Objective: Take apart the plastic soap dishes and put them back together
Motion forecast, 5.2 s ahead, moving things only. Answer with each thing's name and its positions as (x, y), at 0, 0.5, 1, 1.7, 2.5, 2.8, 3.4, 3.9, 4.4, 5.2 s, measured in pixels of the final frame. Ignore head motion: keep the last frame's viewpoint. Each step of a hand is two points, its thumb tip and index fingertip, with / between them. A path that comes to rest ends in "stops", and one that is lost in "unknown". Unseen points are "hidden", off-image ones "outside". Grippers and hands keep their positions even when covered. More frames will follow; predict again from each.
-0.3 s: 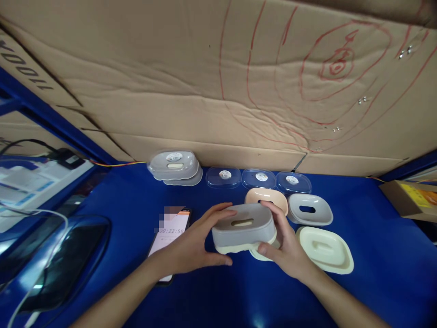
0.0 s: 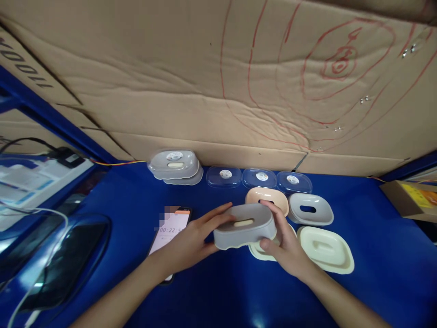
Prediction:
cream soap dish tray: (244, 224) (242, 230) (235, 235) (237, 230) (239, 230) (240, 232) (239, 233) (243, 230) (233, 208) (222, 182)
grey slotted soap dish body: (244, 226) (243, 232) (234, 236) (237, 234) (239, 235) (240, 235) (239, 236) (244, 235) (243, 231) (223, 182)
clear lid with sticker: (224, 176) (224, 176) (224, 183) (236, 226) (238, 225) (236, 225) (237, 227) (242, 223) (243, 220) (224, 177)
left hand: (220, 240)/(236, 219) (215, 242)/(232, 210) (224, 195)/(223, 173) (230, 256)/(236, 211) (233, 256)/(241, 212) (232, 244)/(239, 209) (234, 249)/(242, 214) (236, 279)/(238, 209) (227, 242)/(240, 214) (217, 195)/(222, 175)
right hand: (257, 240)/(260, 203) (247, 252)/(256, 210) (244, 266)/(245, 217) (245, 258)/(263, 199) (248, 260)/(258, 203) (250, 257)/(257, 207) (247, 258)/(252, 207) (255, 242)/(257, 206) (254, 241)/(258, 205) (263, 226)/(261, 206)

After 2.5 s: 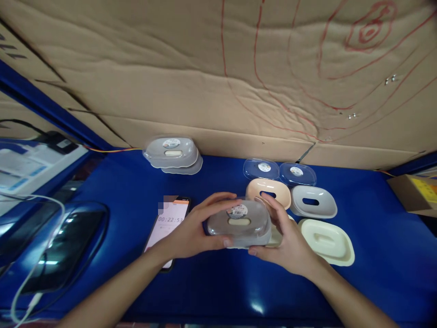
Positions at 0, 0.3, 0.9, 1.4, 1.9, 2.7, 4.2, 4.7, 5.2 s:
cream soap dish tray: (239, 222) (240, 224) (239, 225) (244, 222) (234, 199) (223, 172) (221, 169) stops
cream soap dish tray: (279, 232) (279, 232) (279, 232) (279, 232) (279, 232) (279, 232) (250, 223) (235, 218) (241, 212)
grey slotted soap dish body: (239, 227) (240, 227) (239, 228) (244, 227) (244, 222) (224, 172) (221, 169) stops
peach slotted soap dish body: (268, 194) (268, 194) (268, 194) (268, 194) (268, 194) (268, 194) (267, 190) (246, 209) (243, 213)
clear lid with sticker: (238, 218) (237, 217) (238, 220) (243, 215) (244, 212) (224, 167) (221, 165) stops
left hand: (233, 249)/(242, 204) (232, 236)/(240, 201) (234, 241)/(243, 205) (235, 270)/(239, 201) (226, 233)/(241, 206) (217, 186)/(223, 165) (234, 240)/(240, 209) (239, 231)/(230, 191) (232, 210)/(226, 189)
right hand: (248, 251)/(260, 195) (250, 248)/(258, 198) (247, 250)/(253, 198) (256, 235)/(259, 197) (255, 233)/(260, 197) (264, 218)/(263, 198) (267, 207)/(260, 196) (252, 230)/(241, 218) (253, 232)/(243, 213)

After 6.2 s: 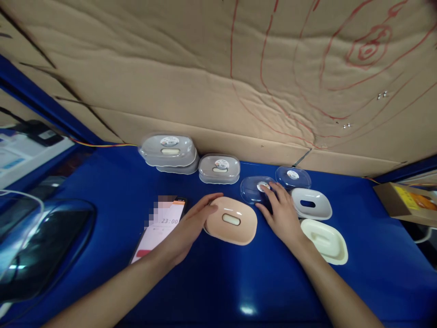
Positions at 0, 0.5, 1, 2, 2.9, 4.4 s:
cream soap dish tray: (231, 220) (238, 212) (238, 212) (254, 195) (258, 174) (258, 174)
cream soap dish tray: (325, 241) (325, 241) (325, 241) (325, 241) (325, 241) (235, 231)
peach slotted soap dish body: (231, 220) (237, 213) (238, 213) (255, 196) (260, 175) (260, 175)
light grey slotted soap dish body: (311, 204) (311, 204) (311, 204) (311, 204) (307, 201) (257, 222)
clear lid with sticker: (259, 190) (240, 208) (240, 210) (256, 193) (260, 171) (260, 171)
left hand: (217, 203)/(222, 194) (224, 202)/(226, 197) (226, 202)/(226, 197) (231, 220)/(233, 197) (235, 229)/(240, 214) (235, 241)/(241, 204)
right hand: (258, 202)/(261, 185) (257, 221)/(253, 203) (247, 230)/(244, 213) (259, 215)/(250, 203) (290, 201)/(295, 211) (248, 244)/(237, 237)

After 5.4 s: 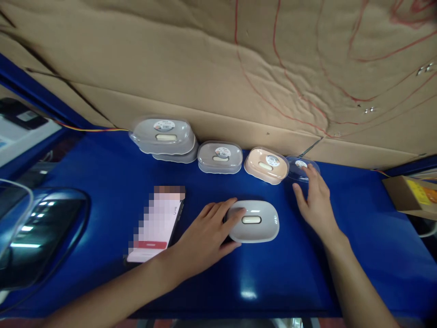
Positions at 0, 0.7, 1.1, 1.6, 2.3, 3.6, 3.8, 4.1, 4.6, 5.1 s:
cream soap dish tray: (252, 220) (252, 220) (248, 220) hidden hidden (300, 172) stops
light grey slotted soap dish body: (253, 221) (253, 222) (252, 222) (251, 223) (258, 219) (302, 171) stops
clear lid with sticker: (302, 169) (283, 206) (253, 219) (252, 219) (258, 216) (304, 167) stops
left hand: (234, 238)/(245, 213) (235, 239)/(247, 197) (241, 242)/(243, 192) (243, 240)/(245, 196) (240, 237)/(245, 197) (235, 227)/(245, 207) (234, 227)/(244, 209) (234, 228)/(245, 210) (236, 221)/(222, 233) (228, 203)/(226, 195)
right hand: (295, 187)/(298, 169) (280, 220)/(282, 188) (249, 244)/(248, 209) (246, 245)/(246, 209) (262, 235)/(256, 206) (290, 189)/(301, 168) (289, 190)/(301, 169) (288, 189)/(301, 168) (288, 189)/(303, 166) (254, 217)/(246, 205)

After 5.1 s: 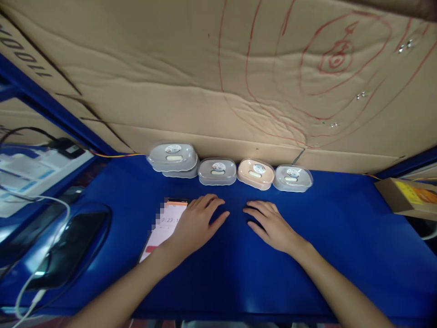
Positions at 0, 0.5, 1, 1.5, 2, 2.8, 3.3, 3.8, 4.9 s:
grey slotted soap dish body: (218, 173) (218, 173) (218, 173) (215, 186) (231, 209) (240, 223) (241, 223) (241, 223) (241, 218)
clear lid with sticker: (218, 169) (218, 169) (218, 169) (215, 182) (231, 206) (241, 219) (241, 219) (241, 219) (241, 215)
left hand: (225, 210)/(224, 203) (214, 196)/(213, 179) (215, 198)/(215, 176) (214, 198)/(214, 183) (229, 225)/(231, 197) (229, 244)/(241, 204) (229, 243)/(242, 204) (229, 243)/(242, 203) (230, 232)/(237, 197)
right hand: (250, 223)/(243, 213) (250, 223)/(243, 212) (251, 223)/(243, 212) (251, 223)/(243, 212) (254, 220)/(250, 218) (249, 242)/(246, 207) (249, 241)/(247, 207) (249, 240)/(246, 207) (250, 234)/(249, 204)

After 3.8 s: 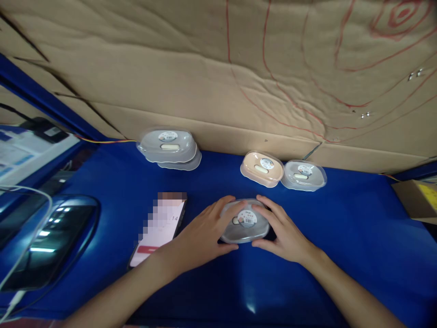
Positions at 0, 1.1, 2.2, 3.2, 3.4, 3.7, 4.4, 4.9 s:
grey slotted soap dish body: (244, 222) (244, 216) (243, 213) (234, 201) (236, 203) (238, 205) (241, 207) (243, 216)
clear lid with sticker: (244, 219) (244, 214) (244, 211) (234, 199) (237, 201) (239, 202) (241, 204) (243, 213)
left hand: (230, 244)/(246, 203) (232, 232)/(241, 196) (231, 232)/(239, 193) (228, 219)/(229, 185) (229, 222)/(231, 186) (232, 224)/(229, 183) (231, 226)/(232, 187) (228, 232)/(237, 196)
right hand: (252, 243)/(251, 206) (253, 236)/(254, 203) (254, 233)/(258, 200) (259, 224)/(256, 199) (258, 224)/(255, 200) (259, 224)/(256, 200) (261, 222)/(256, 201) (256, 233)/(257, 206)

